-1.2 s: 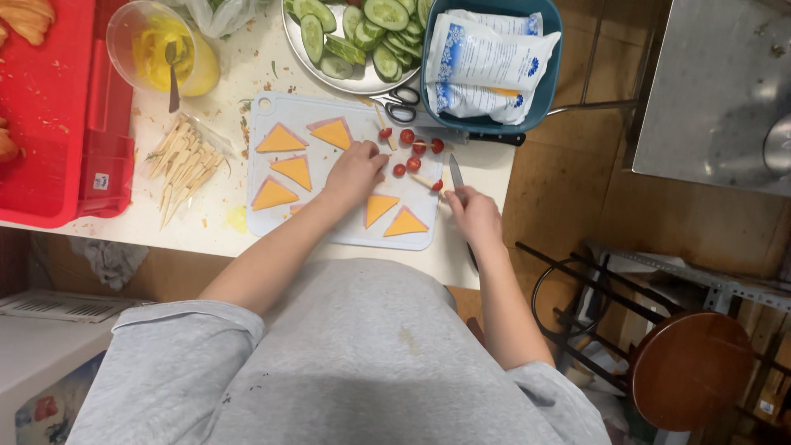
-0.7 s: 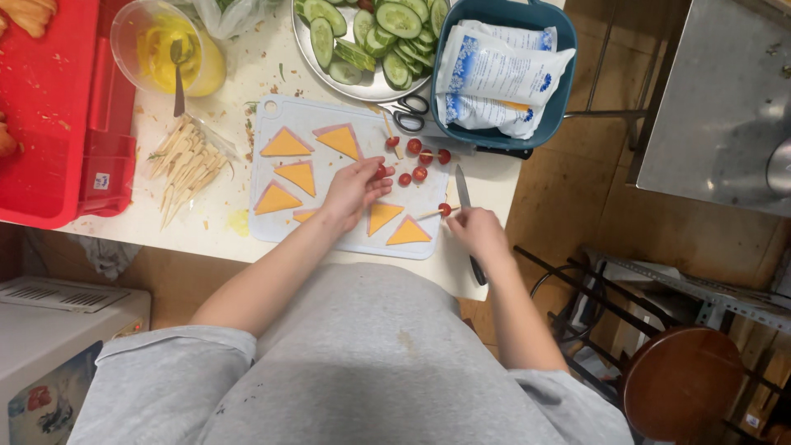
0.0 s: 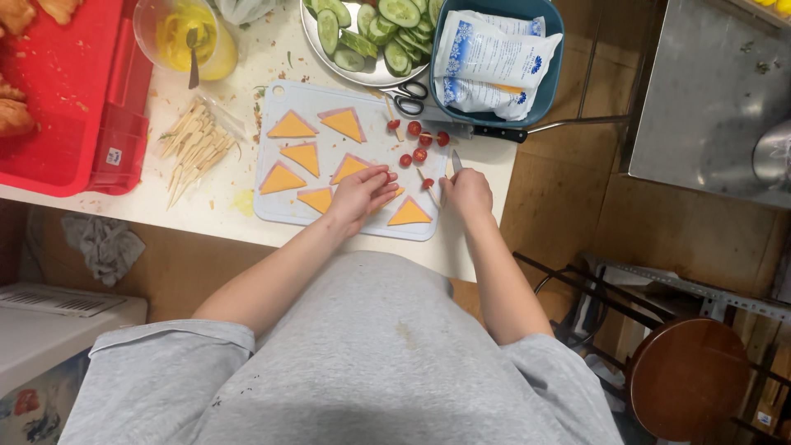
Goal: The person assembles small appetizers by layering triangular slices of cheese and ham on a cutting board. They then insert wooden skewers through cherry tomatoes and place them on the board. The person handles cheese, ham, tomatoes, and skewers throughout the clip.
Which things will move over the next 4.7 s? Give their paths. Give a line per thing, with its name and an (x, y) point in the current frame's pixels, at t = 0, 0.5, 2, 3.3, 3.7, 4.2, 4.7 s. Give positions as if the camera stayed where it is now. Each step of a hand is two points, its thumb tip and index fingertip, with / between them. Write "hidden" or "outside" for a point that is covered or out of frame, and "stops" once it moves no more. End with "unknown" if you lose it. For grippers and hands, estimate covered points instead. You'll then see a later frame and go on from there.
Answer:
cherry tomato half: (387, 174) (398, 174) (431, 178) hidden (435, 161) stops
left hand: (381, 174)/(388, 170) (387, 175)/(394, 169) (427, 185)/(436, 173) (198, 216)/(183, 204) (203, 200)/(202, 201) (198, 189)/(198, 187) (146, 229)/(148, 236)
right hand: (444, 183)/(451, 189) (444, 190)/(457, 189) (442, 191)/(442, 182) (355, 200)/(355, 192) (308, 200)/(310, 191) (255, 201)/(260, 194) (221, 206)/(227, 207)

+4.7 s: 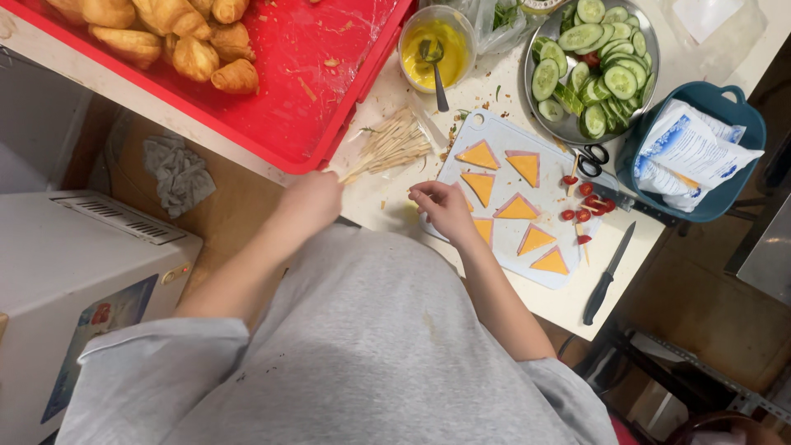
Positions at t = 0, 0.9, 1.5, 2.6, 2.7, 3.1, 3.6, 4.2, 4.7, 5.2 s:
cherry tomato half: (567, 215) (567, 215) (567, 215) (605, 264) (605, 265) (621, 270) (624, 272) (601, 262) (579, 245) (579, 240)
cherry tomato half: (586, 189) (586, 189) (586, 189) (586, 189) (586, 189) (586, 189) (586, 189) (586, 189) (552, 183) (518, 177)
wooden skewer: hidden (561, 228) (603, 286) (658, 297) (658, 297) (662, 300) (650, 295) (607, 271) (588, 251) hidden
small bunch of wooden skewers: (355, 172) (482, 188) (558, 154) (537, 148) stops
left hand: (336, 191)/(331, 196) (498, 183)/(490, 192) (559, 165)/(573, 155) (610, 261)/(608, 257) (610, 262)/(608, 259) (611, 263)/(607, 258) (614, 269)/(613, 258) (577, 252)/(584, 242) (570, 209)/(579, 203) (523, 171)/(531, 172)
right hand: (413, 193)/(410, 194) (563, 226)/(556, 220) (608, 285)/(601, 278) (670, 307)/(667, 297) (670, 307)/(667, 297) (673, 308)/(670, 298) (653, 297)/(650, 289) (612, 272)/(610, 267) (591, 257)/(596, 250) (561, 195)/(562, 190)

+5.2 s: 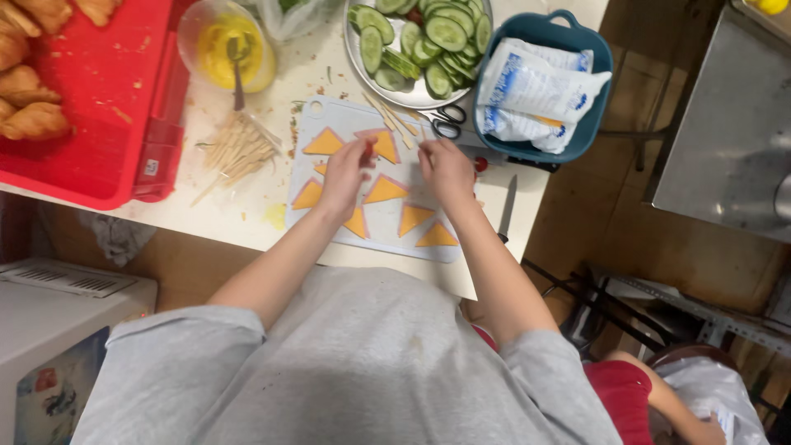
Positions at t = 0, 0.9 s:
right hand: (422, 154)/(423, 148) (409, 135)/(411, 129)

